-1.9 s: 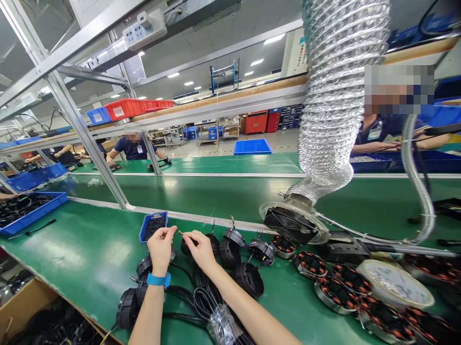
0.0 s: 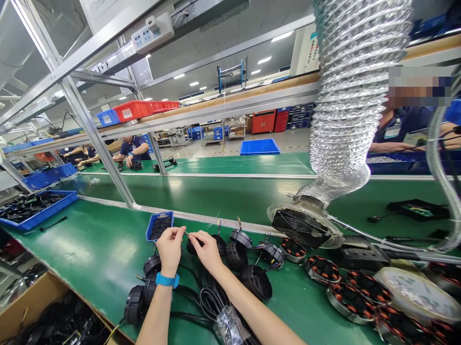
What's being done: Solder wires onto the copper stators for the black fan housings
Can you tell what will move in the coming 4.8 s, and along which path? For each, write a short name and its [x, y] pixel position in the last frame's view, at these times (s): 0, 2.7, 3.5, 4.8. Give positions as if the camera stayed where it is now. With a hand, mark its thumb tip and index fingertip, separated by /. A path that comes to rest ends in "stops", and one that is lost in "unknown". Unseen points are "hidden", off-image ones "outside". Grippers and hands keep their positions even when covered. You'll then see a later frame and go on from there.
black fan housing with wires: [194, 246] [200, 243] [200, 238] [200, 238]
black fan housing with wires: hidden hidden [190, 242] [191, 255]
left hand: [184, 227]/[183, 232] [186, 225]/[175, 214] [192, 256]/[198, 251] [165, 227]/[163, 227]
right hand: [190, 235]/[185, 238] [197, 235]/[195, 223] [193, 231]/[189, 222] [185, 241]/[182, 247]

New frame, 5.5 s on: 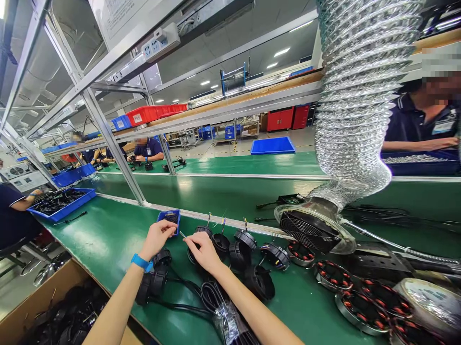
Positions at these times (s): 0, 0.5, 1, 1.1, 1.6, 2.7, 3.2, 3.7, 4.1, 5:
left hand: [175, 227]/[177, 228] [177, 233]/[179, 232] [178, 232]/[177, 226] [178, 233]/[176, 227] [180, 234]/[179, 226] [179, 231]/[176, 222] [183, 233]/[182, 225] [185, 231]/[187, 231] [178, 223]/[177, 224] [172, 221]/[174, 217]

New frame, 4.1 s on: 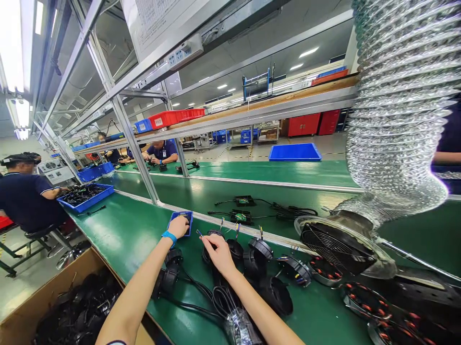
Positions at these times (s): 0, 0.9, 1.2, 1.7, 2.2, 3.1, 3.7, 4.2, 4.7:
black fan housing with wires: [208, 254] [208, 256] [209, 256] [209, 256] [209, 256] [209, 254] [208, 253] [218, 238] [218, 238]
black fan housing with wires: [174, 258] [174, 258] [174, 258] [174, 258] [174, 258] [174, 258] [174, 258] [175, 256] [199, 251]
left hand: [190, 224]/[189, 225] [185, 221]/[187, 218] [195, 224]/[193, 217] [198, 225]/[195, 219] [198, 226]/[196, 221] [207, 234]/[205, 227] [205, 234]/[201, 220] [183, 254]/[180, 250] [206, 262]/[211, 259]
right hand: [203, 237]/[199, 242] [202, 238]/[199, 243] [203, 238]/[199, 244] [202, 238]/[199, 244] [202, 238]/[199, 243] [204, 240]/[204, 227] [206, 240]/[208, 224] [212, 238]/[212, 223] [201, 235]/[196, 232]

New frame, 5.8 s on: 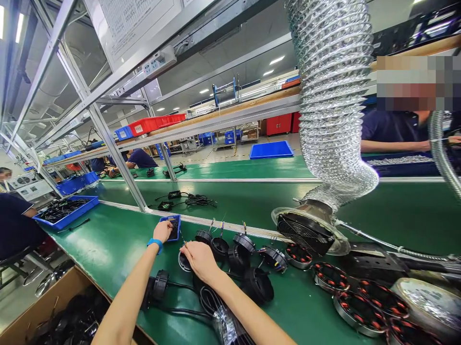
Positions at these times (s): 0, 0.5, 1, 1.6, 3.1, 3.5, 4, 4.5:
black fan housing with wires: [187, 260] [178, 266] [177, 262] [176, 264] [190, 262] stops
left hand: [174, 228]/[172, 228] [175, 229]/[172, 228] [173, 226]/[171, 226] [171, 227]/[170, 227] [165, 229]/[167, 225] [170, 226]/[167, 225] [177, 234]/[176, 226] [180, 239]/[180, 230]
right hand: [180, 248]/[183, 253] [174, 254]/[174, 267] [179, 251]/[171, 256] [176, 248]/[171, 260] [186, 241]/[181, 247] stops

